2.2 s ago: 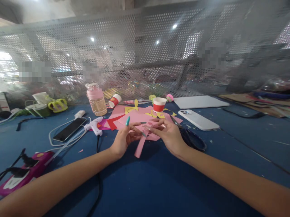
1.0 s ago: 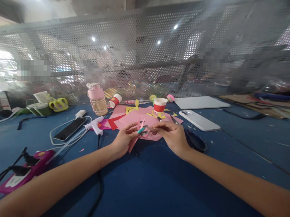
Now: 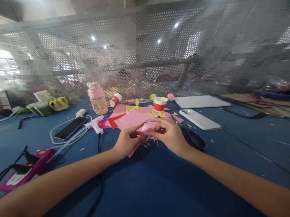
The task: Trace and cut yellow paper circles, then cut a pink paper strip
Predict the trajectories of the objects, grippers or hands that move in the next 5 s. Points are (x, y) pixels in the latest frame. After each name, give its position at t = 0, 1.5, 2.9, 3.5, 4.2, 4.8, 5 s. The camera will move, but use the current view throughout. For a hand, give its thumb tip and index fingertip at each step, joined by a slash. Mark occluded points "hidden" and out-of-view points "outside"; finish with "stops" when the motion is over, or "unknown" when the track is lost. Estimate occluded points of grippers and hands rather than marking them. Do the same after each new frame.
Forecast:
pink paper strip: (145, 129) (146, 134) (145, 131) (153, 136) (146, 133) (150, 139) (150, 140)
left hand: (149, 139)/(146, 125) (149, 132)/(150, 128) (144, 131)/(142, 137) (150, 137)/(148, 134) (141, 126)/(141, 126) (139, 135)/(138, 132) (140, 137)/(139, 139)
right hand: (145, 132)/(148, 122) (155, 129)/(162, 135) (154, 144)/(155, 140) (149, 126)/(160, 135) (147, 127)/(157, 134) (145, 130)/(158, 136) (145, 131)/(158, 136)

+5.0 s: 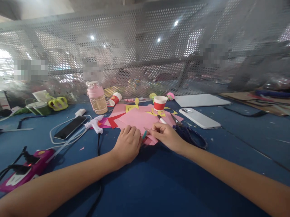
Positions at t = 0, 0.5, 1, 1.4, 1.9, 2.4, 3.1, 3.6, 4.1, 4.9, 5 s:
pink paper strip: (150, 139) (149, 136) (147, 137) (145, 138) (144, 137) (144, 134) (147, 137) (146, 137) (145, 134) stops
left hand: (140, 136)/(139, 138) (147, 140)/(142, 138) (144, 141)/(140, 137) (144, 143)/(142, 134) (137, 137)/(138, 130) (140, 137)/(137, 134) (142, 134)/(139, 135) (145, 133)/(139, 137) (142, 130)/(140, 130) (135, 130)/(136, 136) (138, 130)/(136, 139)
right hand: (144, 130)/(158, 135) (150, 121)/(159, 134) (146, 125)/(154, 137) (144, 132)/(153, 142) (141, 133)/(151, 138) (143, 131)/(154, 134) (144, 127)/(150, 134) stops

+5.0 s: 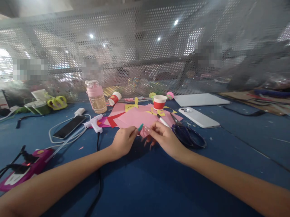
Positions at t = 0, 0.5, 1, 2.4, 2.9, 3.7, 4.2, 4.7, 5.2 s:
pink paper strip: (145, 132) (147, 135) (146, 134) (133, 145) (147, 154) (156, 151) (162, 155) (165, 157) (145, 132)
left hand: (137, 129)/(135, 138) (149, 133)/(133, 138) (143, 131)/(139, 138) (141, 124)/(138, 128) (143, 126)/(137, 133) (136, 126)/(134, 131) (136, 128)/(135, 132) (140, 129)/(137, 136) (141, 129)/(138, 136)
right hand: (144, 128)/(150, 132) (148, 126)/(154, 132) (147, 126)/(154, 132) (140, 136)/(148, 140) (140, 134)/(150, 131) (140, 136)/(145, 140) (140, 137)/(146, 140) (143, 130)/(147, 144) (144, 127)/(149, 134)

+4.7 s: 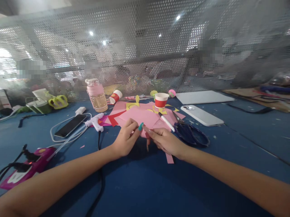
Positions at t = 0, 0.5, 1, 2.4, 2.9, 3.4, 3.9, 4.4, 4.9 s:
pink paper strip: (168, 156) (147, 130) (146, 131) (146, 130) (144, 129) (156, 142) (166, 152) (170, 153) (147, 131)
left hand: (141, 127)/(138, 135) (142, 127)/(139, 135) (143, 127)/(144, 138) (146, 127)/(142, 133) (142, 124)/(137, 129) (144, 125)/(139, 129) (144, 126)/(141, 129) (143, 126)/(141, 133) (151, 133)/(144, 138)
right hand: (144, 128)/(149, 142) (146, 125)/(150, 132) (146, 127)/(151, 136) (145, 128)/(147, 135) (142, 133)/(147, 133) (144, 131)/(148, 137) (143, 135)/(151, 136) (144, 129)/(149, 137) (147, 127)/(154, 135)

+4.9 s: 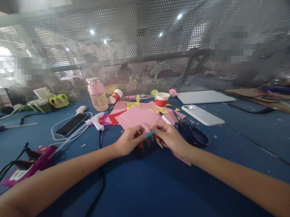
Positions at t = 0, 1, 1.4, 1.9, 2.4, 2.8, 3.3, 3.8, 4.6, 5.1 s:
left hand: (152, 132)/(144, 137) (154, 135)/(151, 134) (150, 130)/(146, 133) (148, 128)/(147, 127) (148, 129)/(147, 127) (147, 129)/(147, 121) (146, 128)/(146, 123) (147, 129)/(147, 124) (146, 126)/(148, 123) (147, 128)/(147, 125)
right hand: (147, 126)/(154, 134) (146, 128)/(148, 136) (145, 129)/(150, 134) (145, 127)/(150, 133) (144, 129)/(150, 135) (145, 129)/(145, 130) (144, 132)/(151, 137) (144, 132)/(146, 135) (145, 130)/(149, 138) (145, 135)/(155, 139)

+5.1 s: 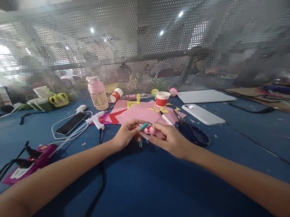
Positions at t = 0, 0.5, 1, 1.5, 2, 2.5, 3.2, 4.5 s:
right hand: (145, 134)/(155, 138) (146, 130)/(149, 138) (147, 131)/(147, 136) (145, 130)/(147, 134) (146, 130)/(156, 139) (147, 126)/(151, 139) (145, 131)/(143, 134) (147, 130)/(150, 145)

